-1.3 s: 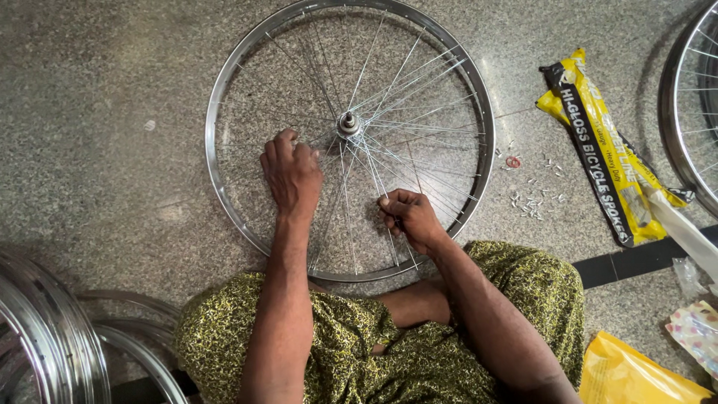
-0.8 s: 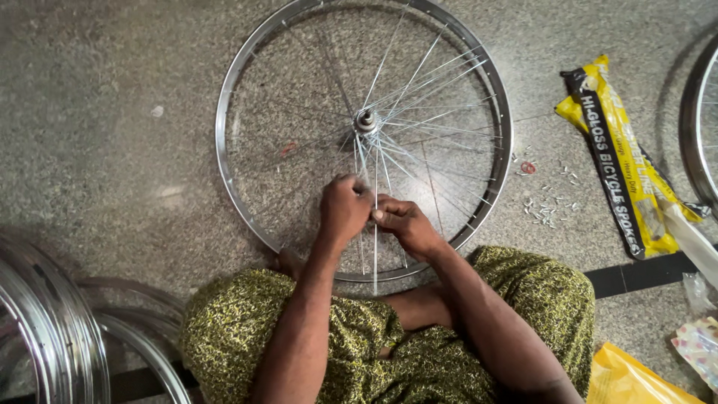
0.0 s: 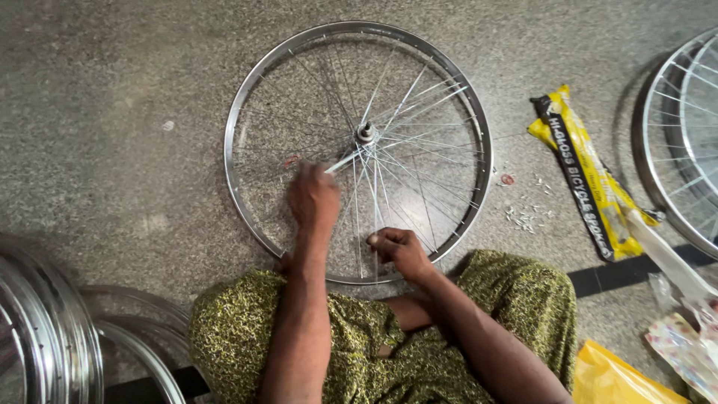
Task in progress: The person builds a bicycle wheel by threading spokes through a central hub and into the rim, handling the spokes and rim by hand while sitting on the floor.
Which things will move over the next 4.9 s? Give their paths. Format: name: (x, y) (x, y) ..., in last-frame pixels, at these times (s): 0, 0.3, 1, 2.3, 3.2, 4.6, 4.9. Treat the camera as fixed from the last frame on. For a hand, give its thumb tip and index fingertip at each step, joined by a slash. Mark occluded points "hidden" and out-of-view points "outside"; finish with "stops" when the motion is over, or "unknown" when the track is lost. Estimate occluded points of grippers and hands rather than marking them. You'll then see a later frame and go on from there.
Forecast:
partly laced silver bicycle wheel: (360, 146) (375, 137) (371, 150) (341, 131) (344, 130) (341, 143) (342, 144)
small silver spoke nipples: hidden hidden hidden (534, 220) (521, 219) (440, 257) (433, 265)
left hand: (330, 179)/(322, 161) (372, 213)/(362, 218) (365, 246)/(363, 252) (407, 227)/(400, 225) (401, 223)/(399, 225) (411, 226)/(404, 231) (412, 231)/(407, 232)
right hand: (373, 238)/(371, 247) (365, 246)/(367, 242) (372, 258)/(382, 248) (571, 215)/(577, 201) (526, 243)/(510, 222) (443, 251)/(436, 246) (438, 263)/(439, 256)

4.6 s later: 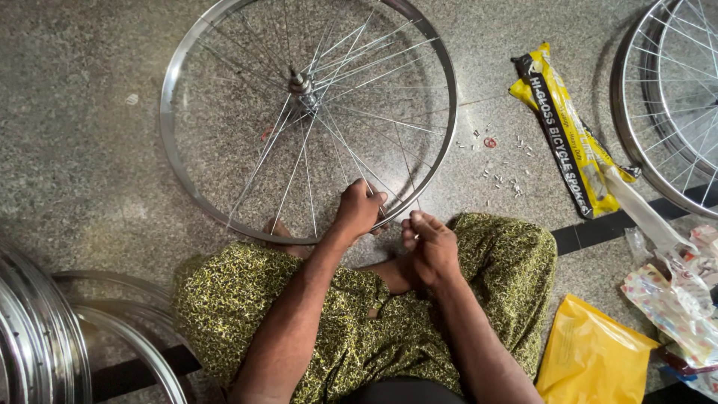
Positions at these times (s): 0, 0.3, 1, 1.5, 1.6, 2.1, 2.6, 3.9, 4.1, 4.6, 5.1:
partly laced silver bicycle wheel: (307, 108) (308, 109) (310, 108) (310, 107) (311, 107) (306, 106) (308, 102) (297, 104) (298, 98) (294, 106) (293, 109)
small silver spoke nipples: (414, 223) (407, 231) (391, 225) (390, 224) (393, 224) (396, 222) (398, 221) (413, 211) (416, 209) (412, 214) (391, 215)
left hand: (384, 194)/(378, 198) (386, 198)/(381, 200) (387, 198)/(379, 199) (386, 199)/(378, 201) (386, 200)/(378, 202) (376, 210)/(373, 213) (391, 211)/(385, 215) (357, 214)/(351, 216) (343, 204)/(340, 177) (371, 201)/(372, 194) (378, 203)/(380, 209)
right hand: (417, 217)/(410, 212) (412, 229)/(412, 222) (391, 226)/(395, 225) (389, 225)/(399, 222) (391, 225)/(399, 222) (391, 223)/(398, 222) (393, 222)/(398, 221) (421, 210)/(412, 201) (419, 207)/(415, 202) (419, 207)/(410, 203) (394, 216)/(393, 213)

